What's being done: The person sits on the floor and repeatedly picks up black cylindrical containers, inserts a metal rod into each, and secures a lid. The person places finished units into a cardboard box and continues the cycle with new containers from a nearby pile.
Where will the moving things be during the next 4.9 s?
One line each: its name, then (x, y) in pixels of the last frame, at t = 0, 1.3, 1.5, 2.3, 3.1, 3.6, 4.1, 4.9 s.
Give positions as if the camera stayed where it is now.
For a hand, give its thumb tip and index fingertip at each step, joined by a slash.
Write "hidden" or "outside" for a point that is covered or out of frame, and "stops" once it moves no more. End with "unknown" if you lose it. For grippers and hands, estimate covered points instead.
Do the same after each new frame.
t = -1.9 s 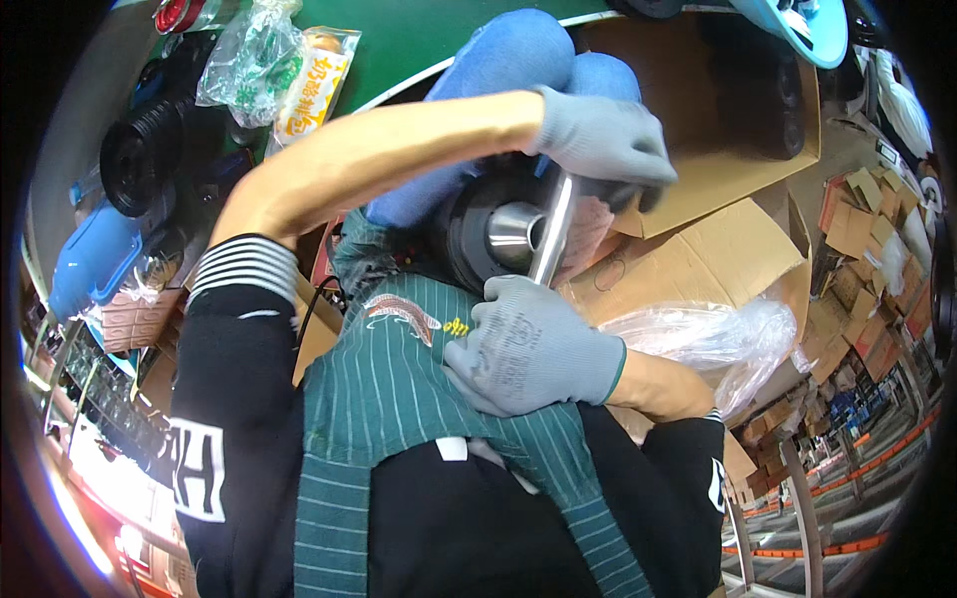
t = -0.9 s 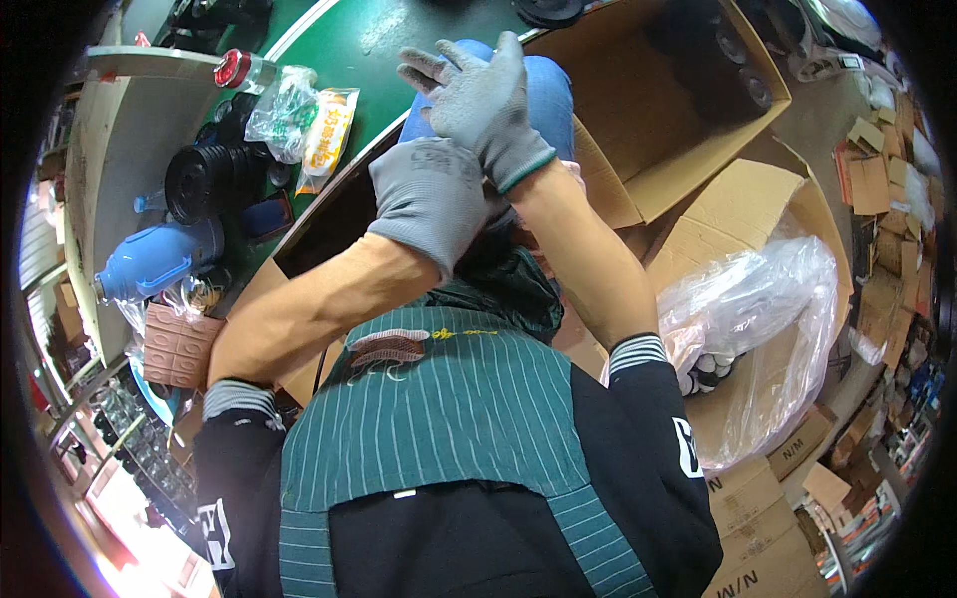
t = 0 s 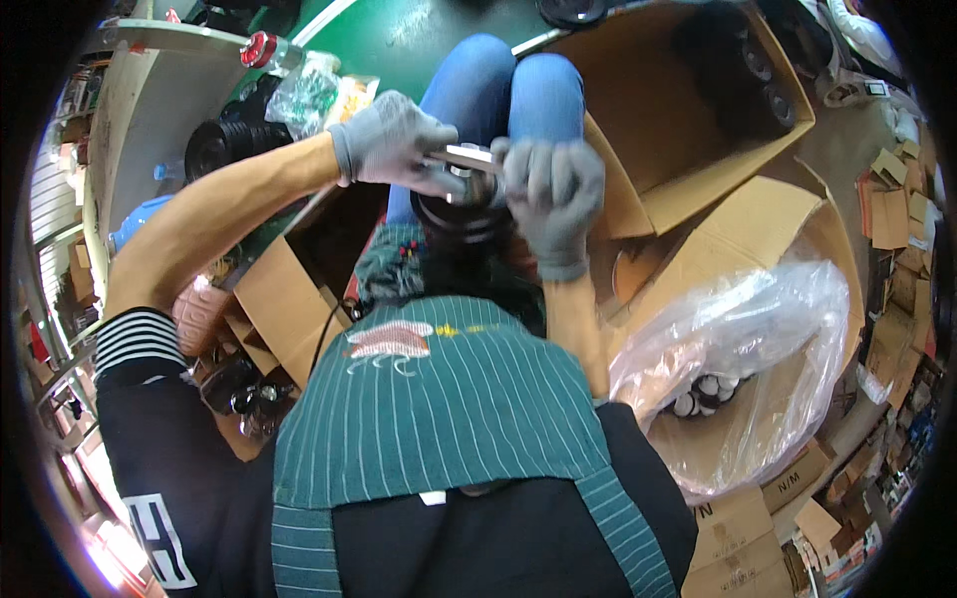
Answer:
metal T-handle wrench: (470, 161) (399, 32) stops
black thermos jug: (464, 221) (491, 86) (406, 56) outside stops
black thermos jug: hidden outside outside outside (352, 12) (429, 101) (470, 125) (523, 141)
left hand: (449, 200)/(430, 152) (390, 186)/(357, 124) (356, 119)/(331, 97) outside (292, 55)/(293, 27) (357, 130)/(365, 100) (352, 70)/(376, 43) (442, 62)/outside
right hand: (576, 146)/(568, 201) (598, 106)/(571, 82) (502, 21)/(457, 25) (503, 121)/(452, 130) (342, 60)/(314, 12) (447, 135)/(474, 90) (508, 184)/(517, 140) (555, 181)/(557, 136)

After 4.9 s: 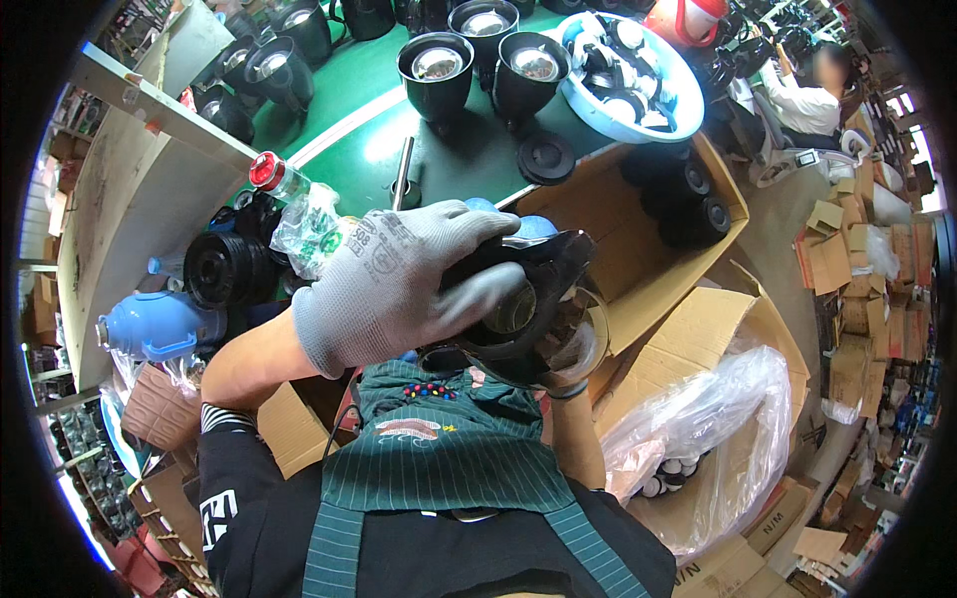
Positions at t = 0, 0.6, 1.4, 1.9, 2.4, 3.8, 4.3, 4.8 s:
black thermos jug: (516, 306) (410, 288) (429, 280) (435, 275) (425, 278) (449, 301) (444, 286) (448, 283)
round black base lid: (546, 157) (546, 157) (495, 264) (530, 268) (515, 271) (547, 308) (535, 299) (544, 291)
left hand: (494, 285)/(515, 224) (354, 246)/(385, 246) (392, 262)/(426, 272) (357, 257)/(380, 236) (367, 263)/(373, 231) (389, 280)/(401, 243) (376, 249)/(400, 235) (386, 260)/(403, 234)
right hand: (539, 334)/(539, 295) (514, 219)/(520, 208) (473, 343)/(490, 242) (524, 303)/(521, 256) (542, 267)/(526, 261) (558, 295)/(544, 237) (532, 333)/(547, 241) (545, 289)/(543, 250)

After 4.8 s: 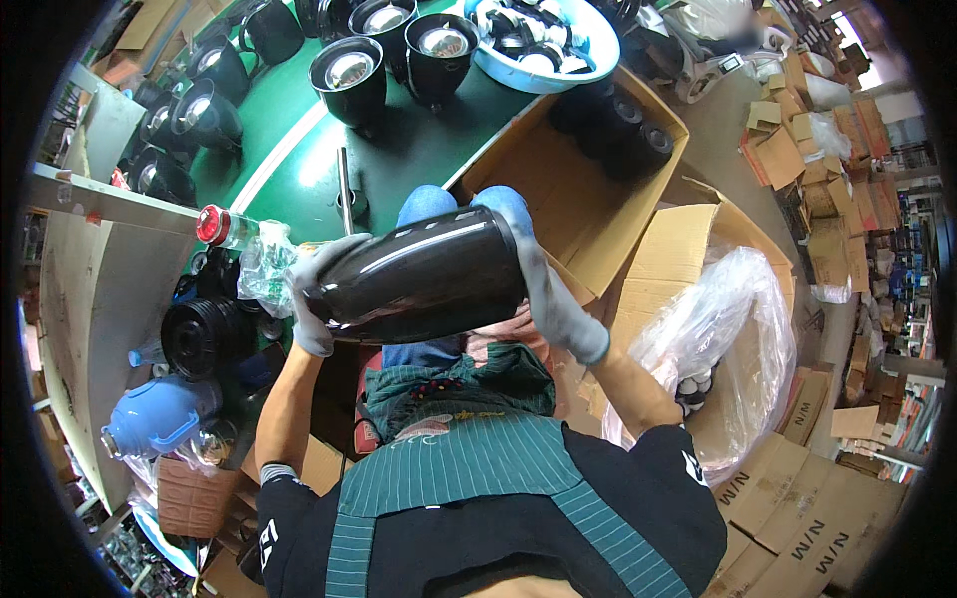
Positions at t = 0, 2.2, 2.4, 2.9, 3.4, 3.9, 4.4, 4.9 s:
metal T-handle wrench: (347, 197) (448, 294) (445, 304) (433, 272) (450, 319) (479, 294) (470, 290) (472, 286)
black thermos jug: (419, 277) (464, 367) stops
round black base lid: (513, 254) (464, 331) stops
left hand: (353, 273)/(362, 243) (451, 308)/(414, 251) (396, 257)/(386, 230) (509, 355)/(485, 281) (405, 266)/(422, 265) (493, 226)/(472, 270) (525, 235)/(527, 245) (541, 233)/(532, 248)
right hand: (515, 250)/(500, 216) (461, 221)/(431, 231) (508, 242)/(465, 244) (395, 237)/(369, 250) (532, 311)/(527, 341) (503, 396)/(538, 377) (486, 420)/(479, 402) (429, 405)/(420, 386)

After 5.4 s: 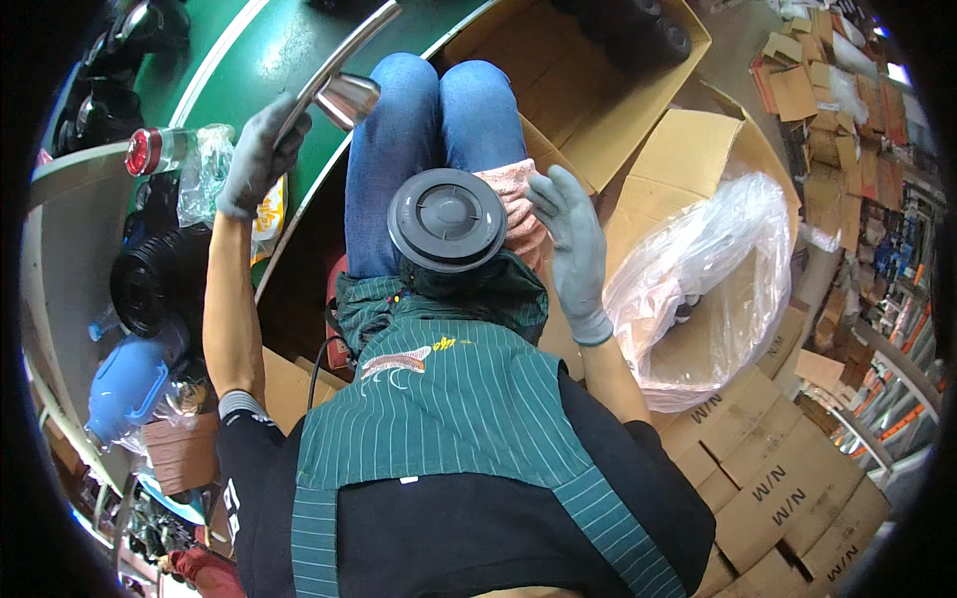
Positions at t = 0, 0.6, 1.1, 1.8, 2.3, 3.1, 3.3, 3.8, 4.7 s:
metal T-handle wrench: (335, 78) (283, 97) (300, 88) stops
black thermos jug: (447, 266) (431, 277) (445, 296) (430, 143) outside outside stops
black thermos jug: hidden hidden hidden hidden hidden hidden hidden outside (298, 149)
round black base lid: (447, 220) (439, 270) (447, 291) (531, 70) hidden hidden hidden hidden hidden
left hand: (290, 109)/(298, 124) (270, 119)/(274, 138) (306, 106)/(277, 95) (321, 233)/(271, 188) outside unknown
right hand: (571, 209)/(557, 167) (451, 335)/(493, 208) (462, 357)/(500, 229) (545, 146)/(527, 66) (427, 64)/(363, 93) (487, 94)/(416, 126) (472, 88)/(407, 124) (256, 34)/outside (620, 55)/(605, 21)

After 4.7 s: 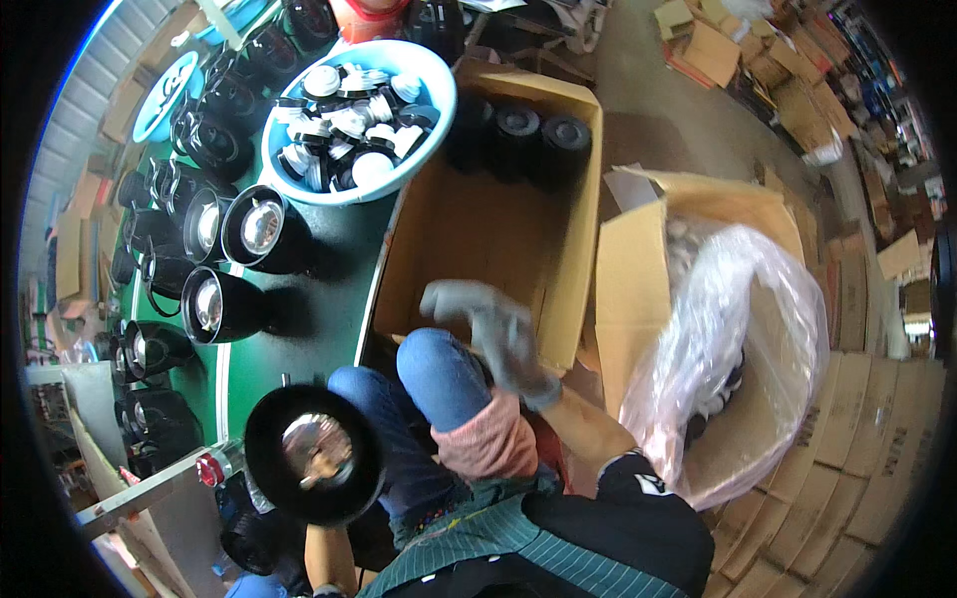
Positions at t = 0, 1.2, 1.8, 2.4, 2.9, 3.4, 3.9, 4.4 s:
black thermos jug: (314, 453) (319, 516) (322, 517) (334, 510) (350, 491) (381, 450) (361, 461) (377, 475)
stack of black base lids: hidden hidden hidden (510, 236) (343, 294) (348, 293) (332, 317) (332, 317)
round black base lid: hidden hidden hidden hidden hidden hidden (320, 479) (403, 485)
left hand: (349, 416)/(348, 393) (343, 414)/(354, 412) (338, 414)/(355, 415) (326, 430)/(348, 427) (327, 494)/(350, 478) (347, 464)/(359, 442) (364, 483)/(343, 451) (383, 482)/(398, 458)
right hand: (464, 320)/(438, 287) (505, 131)/(491, 134) (509, 129)/(495, 130) (558, 242)/(530, 219) (355, 280)/(375, 248) (353, 316)/(341, 252) (376, 517)/(305, 460) (443, 534)/(387, 490)

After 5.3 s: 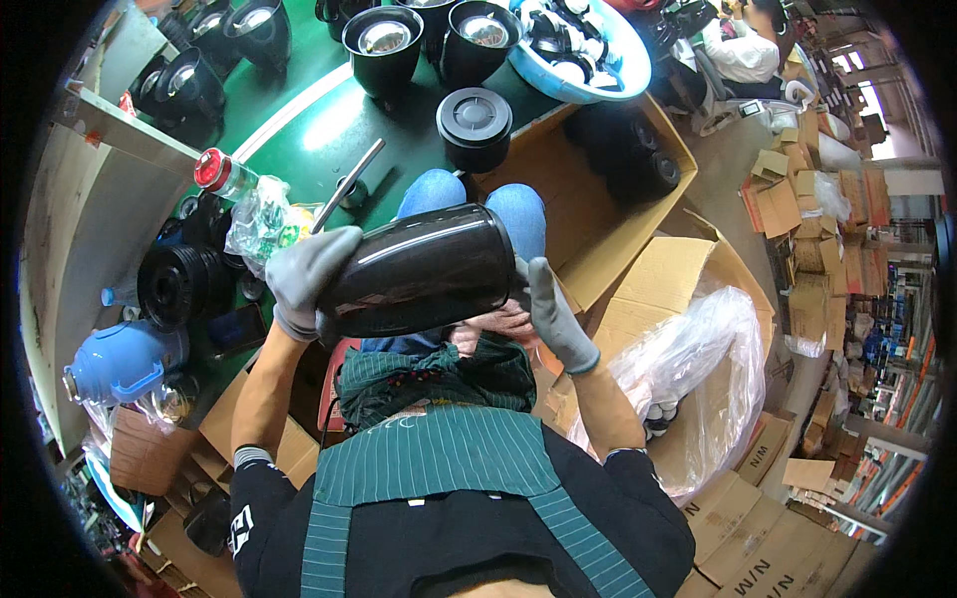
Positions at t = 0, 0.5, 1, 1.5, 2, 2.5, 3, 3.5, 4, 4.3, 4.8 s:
metal T-handle wrench: (347, 185) (347, 185) (347, 185) (347, 185) (347, 185) (414, 188) (468, 256) (461, 283) (454, 279) (475, 276) (466, 298)
black thermos jug: (414, 272) (408, 295) (410, 295) (412, 295) (504, 287) (493, 312) (493, 312) (493, 312) (493, 312) (493, 312) hidden
round black base lid: (504, 257) (511, 286) (514, 287) (507, 296) (544, 227) (512, 277) (512, 277) (512, 277) (512, 277) (512, 277) hidden
left hand: (355, 274)/(353, 232) (358, 281)/(361, 240) (360, 262)/(375, 239) (367, 275)/(378, 252) (421, 313)/(447, 270) (400, 222)/(402, 177) (484, 326)/(472, 246) (413, 209)/(430, 205) (490, 182)/(507, 239) (579, 230)/(581, 260) (474, 315)/(432, 304)
right hand: (533, 262)/(491, 255) (507, 269)/(498, 224) (530, 312)/(531, 243) (527, 313)/(530, 220) (560, 252)/(536, 209) (553, 246)/(516, 204) (475, 187)/(460, 207) (510, 273)/(507, 270) (457, 390)/(484, 382) (380, 368)/(395, 347) (495, 179)/(426, 176)

